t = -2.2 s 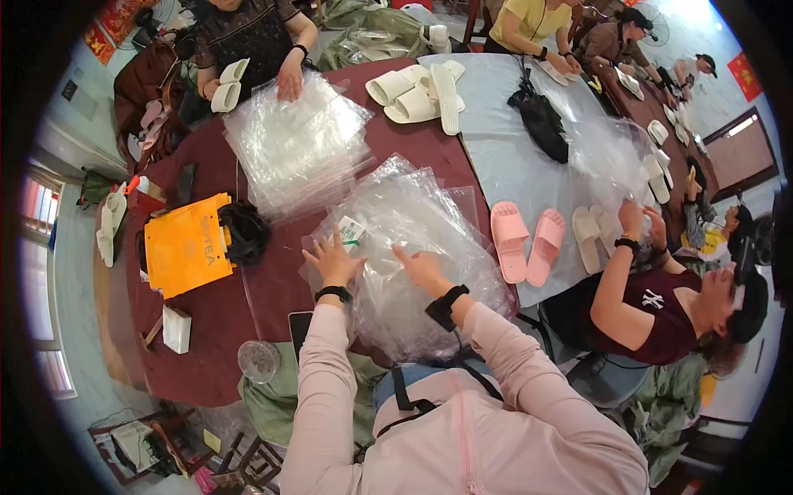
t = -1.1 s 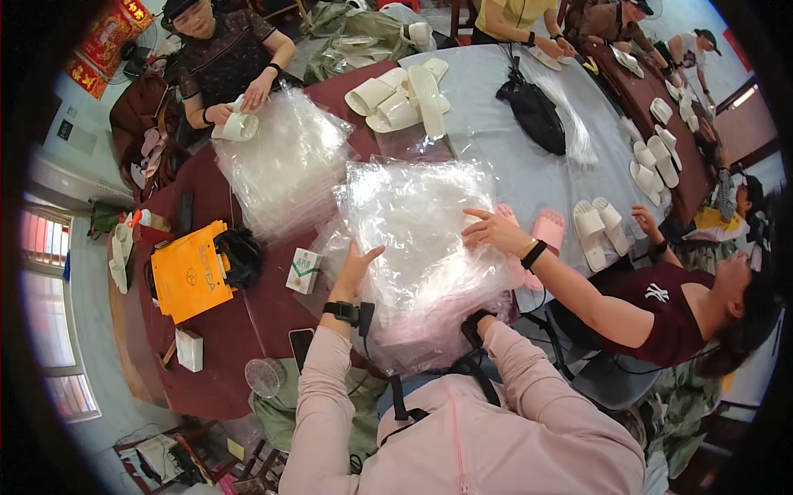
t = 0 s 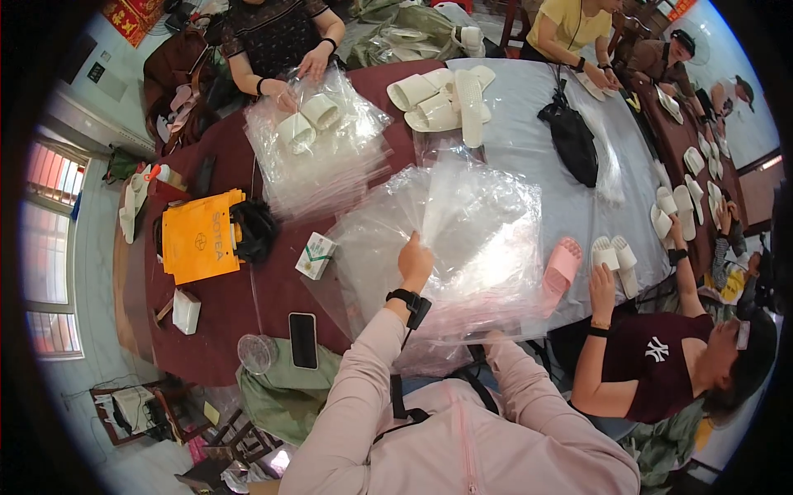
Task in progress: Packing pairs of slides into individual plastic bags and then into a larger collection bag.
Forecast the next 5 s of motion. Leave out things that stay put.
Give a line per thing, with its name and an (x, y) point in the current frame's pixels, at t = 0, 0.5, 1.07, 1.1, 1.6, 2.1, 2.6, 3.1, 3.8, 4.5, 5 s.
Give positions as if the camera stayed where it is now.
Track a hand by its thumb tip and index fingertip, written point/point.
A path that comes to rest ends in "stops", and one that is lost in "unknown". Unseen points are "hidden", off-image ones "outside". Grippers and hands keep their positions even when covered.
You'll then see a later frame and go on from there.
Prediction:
stack of clear plastic bags: (452, 254) (403, 263) (400, 275) (394, 276) (401, 269) (413, 278) stops
clear plastic bag: hidden hidden hidden hidden hidden hidden hidden (447, 162) (445, 182) (441, 158) (426, 256)
left hand: (424, 249)/(416, 232) (344, 287)/(343, 272) (339, 294)/(333, 281) (336, 295)/(331, 283) (353, 296)/(347, 285) (370, 298)/(363, 285) (375, 308)/(373, 294) (379, 308)/(337, 278) (437, 331)/(427, 295) (439, 321)/(430, 285) (392, 286)/(377, 271)
right hand: (446, 298)/(442, 274) (453, 305)/(456, 280) (507, 295)/(505, 281) (514, 288)/(511, 276) (422, 300)/(435, 257) (443, 310)/(451, 313) (385, 270)/(384, 244) (416, 282)/(410, 260) (483, 213)/(481, 217) (494, 190)/(477, 184) (465, 309)/(458, 311)

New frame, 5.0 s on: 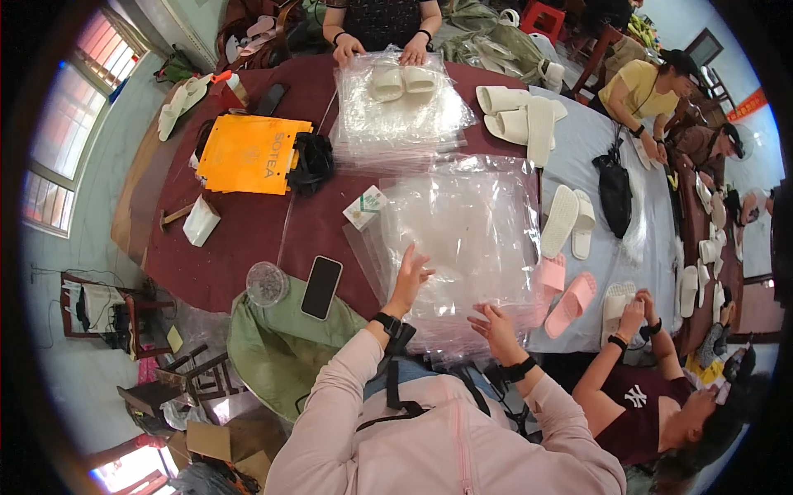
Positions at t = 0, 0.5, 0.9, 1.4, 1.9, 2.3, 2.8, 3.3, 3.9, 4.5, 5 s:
stack of clear plastic bags: (449, 257) (449, 257) (449, 257) (444, 259) (431, 259) (426, 260) (437, 260) (442, 266) (462, 274) stops
small white and green box: (364, 207) (364, 207) (362, 202) (367, 206) (351, 224) (348, 224) (342, 201) (407, 207) (407, 200) stops
pair of pink slides: (560, 297) (560, 297) (560, 297) (560, 297) (560, 297) (560, 297) (560, 297) (560, 297) (560, 297) (553, 283) (559, 314)
clear plastic bag: (468, 241) (450, 251) (450, 251) hidden hidden hidden hidden hidden hidden hidden hidden
left hand: (425, 262)/(411, 245) (410, 273)/(412, 250) (362, 217)/(347, 196) (356, 229)/(349, 193) (342, 259)/(336, 210) (342, 250)/(332, 210) (339, 226)/(327, 196) (402, 231)/(404, 200) (406, 295)/(411, 271) (426, 346)/(436, 319) (440, 334)/(459, 310)
right hand: (486, 304)/(477, 304) (467, 303)/(472, 289) (466, 296)/(477, 267) (503, 268)/(532, 263) (487, 269)/(514, 259) (483, 273)/(496, 266) (494, 277)/(497, 272) (490, 277)/(501, 271) (508, 281)/(527, 274) (535, 286)/(541, 283) (556, 325)/(558, 316)

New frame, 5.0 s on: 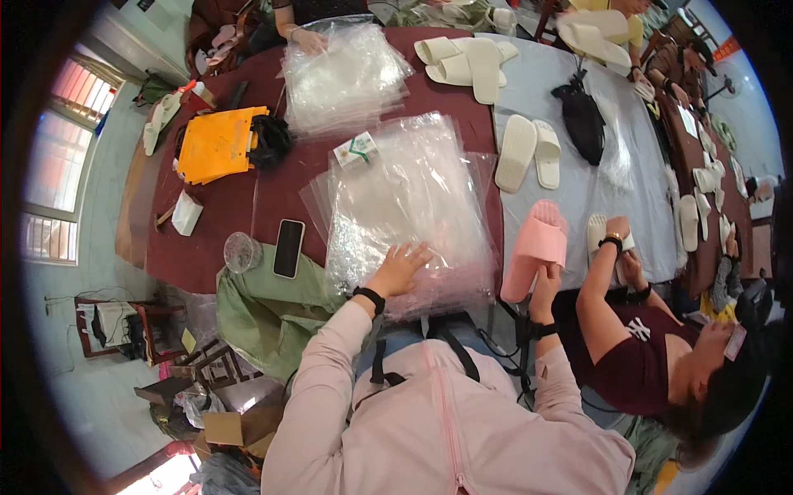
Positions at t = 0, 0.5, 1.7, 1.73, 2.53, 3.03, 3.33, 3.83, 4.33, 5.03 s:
pair of pink slides: (535, 250) (416, 321) (464, 306) (465, 306) (472, 307) (474, 296) (478, 289) (465, 270) (465, 236) (402, 322)
clear plastic bag: hidden hidden (404, 222) (405, 222) (412, 220) (413, 222) (413, 226) (427, 233) (451, 228) (404, 304)
left hand: (414, 282)/(429, 256) (402, 273)/(421, 257) (429, 238)/(434, 240) (430, 239)/(434, 241) (440, 258)/(464, 236) (426, 258)/(452, 243) (438, 267)/(451, 244) (455, 284)/(475, 256) (464, 313)/(498, 295) (368, 288)/(383, 285)
right hand: (537, 265)/(538, 255) (438, 324)/(429, 316) (471, 329)/(465, 311) (473, 329)/(468, 311) (475, 333)/(469, 318) (471, 320)/(471, 306) (462, 310)/(466, 298) (446, 302)/(452, 290) (439, 284)/(442, 264) (429, 343)/(413, 312)

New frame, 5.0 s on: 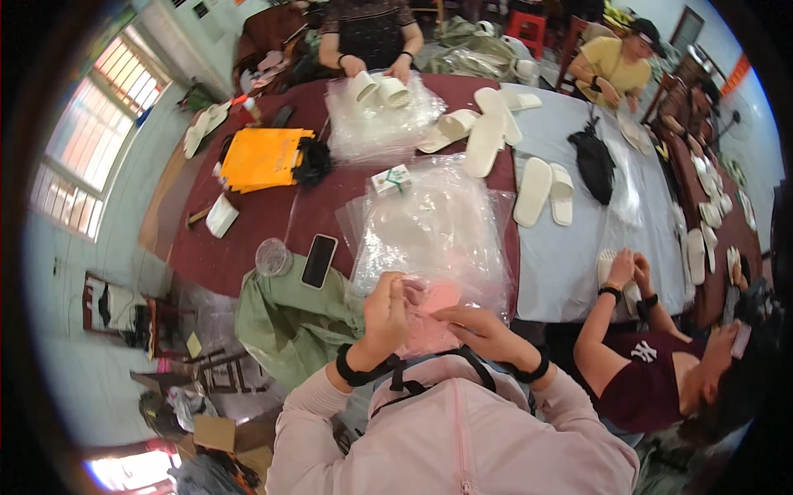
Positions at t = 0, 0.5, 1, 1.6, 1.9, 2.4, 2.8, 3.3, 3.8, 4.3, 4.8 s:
pair of pink slides: (428, 316) (414, 313) (383, 306) (317, 343) (295, 350) (306, 338) hidden hidden hidden hidden hidden
pair of white slides: (544, 192) (544, 192) (544, 192) (544, 192) (544, 192) (544, 192) (544, 192) (544, 192) (539, 192) (543, 227) (499, 230)
clear plastic bag: (430, 303) (413, 309) (382, 309) (318, 337) (294, 344) (306, 338) hidden hidden hidden hidden hidden
large green woven sack: (292, 319) (292, 319) (308, 320) (311, 322) (308, 316) (308, 323) (296, 311) stops
left hand: (401, 282)/(413, 283) (414, 341)/(420, 318) (318, 333)/(302, 321) (309, 382)/(317, 370) (313, 384)/(325, 374) (325, 380)/(331, 366) (393, 316)/(402, 290) (424, 318)/(439, 287) (425, 316)/(440, 292) (427, 317)/(443, 288) (436, 316)/(446, 282)
right hand: (448, 345)/(436, 315) (429, 324)/(430, 293) (434, 294)/(431, 279) (328, 324)/(330, 331) (301, 341)/(309, 324) (403, 296)/(420, 263) (448, 294)/(456, 271) (511, 236)/(521, 236) (524, 212)/(522, 209) (551, 261)/(544, 251) (544, 289)/(524, 263)

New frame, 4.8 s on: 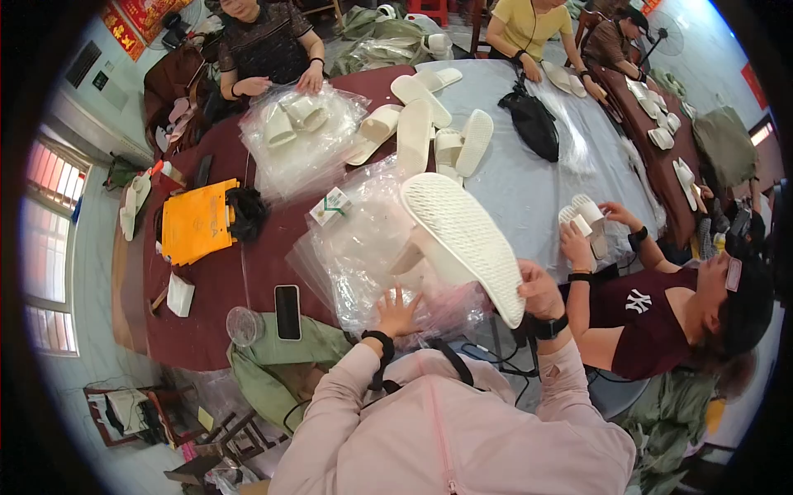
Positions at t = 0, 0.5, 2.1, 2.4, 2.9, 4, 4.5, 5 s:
pair of white slides: (456, 247) (378, 251) (384, 273) (388, 271) (464, 293) (471, 284) (449, 259) (352, 323)
clear plastic bag: hidden hidden hidden hidden (404, 271) (403, 262) (431, 252) (360, 325)
left hand: (418, 325)/(416, 289) (402, 308)/(393, 288) (394, 330)/(396, 314) (401, 326)/(400, 311) (412, 313)/(405, 289) (427, 298)/(440, 275) (467, 321)/(485, 303) (433, 371)/(445, 347)
right hand: (520, 289)/(490, 265) (435, 264)/(423, 253) (388, 311)/(386, 292) (389, 287)/(390, 274) (464, 298)/(457, 298) (457, 307)/(455, 297) (450, 296)/(442, 278) (380, 353)/(362, 344)

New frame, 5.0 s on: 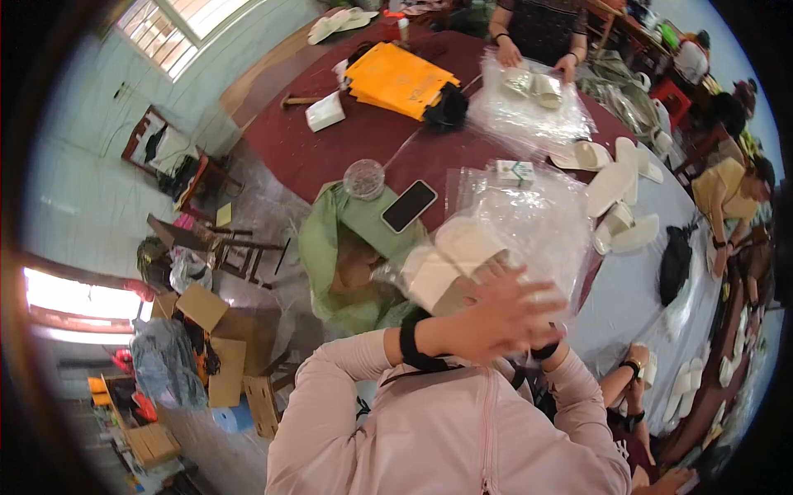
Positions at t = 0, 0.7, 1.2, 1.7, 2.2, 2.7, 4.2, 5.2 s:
pair of white slides: (452, 262) (414, 285) (389, 279) (352, 275) (352, 275) (352, 275) hidden hidden
clear plastic bag: (456, 270) (408, 288) (383, 287) (352, 275) (352, 275) (352, 275) hidden hidden
left hand: (524, 348)/(556, 336) (364, 283)/(376, 265) (328, 277)/(319, 270) (310, 267)/(310, 271) (306, 258)/(305, 266) (294, 255)/(288, 253) (475, 294)/(490, 281) (498, 303)/(522, 291)
right hand: (473, 301)/(468, 281) (417, 298)/(411, 287) (374, 290)/(366, 280) (357, 271)/(344, 251) (504, 283)/(517, 265) (513, 295)/(526, 273) (541, 280)/(571, 270) (599, 241)/(615, 232)

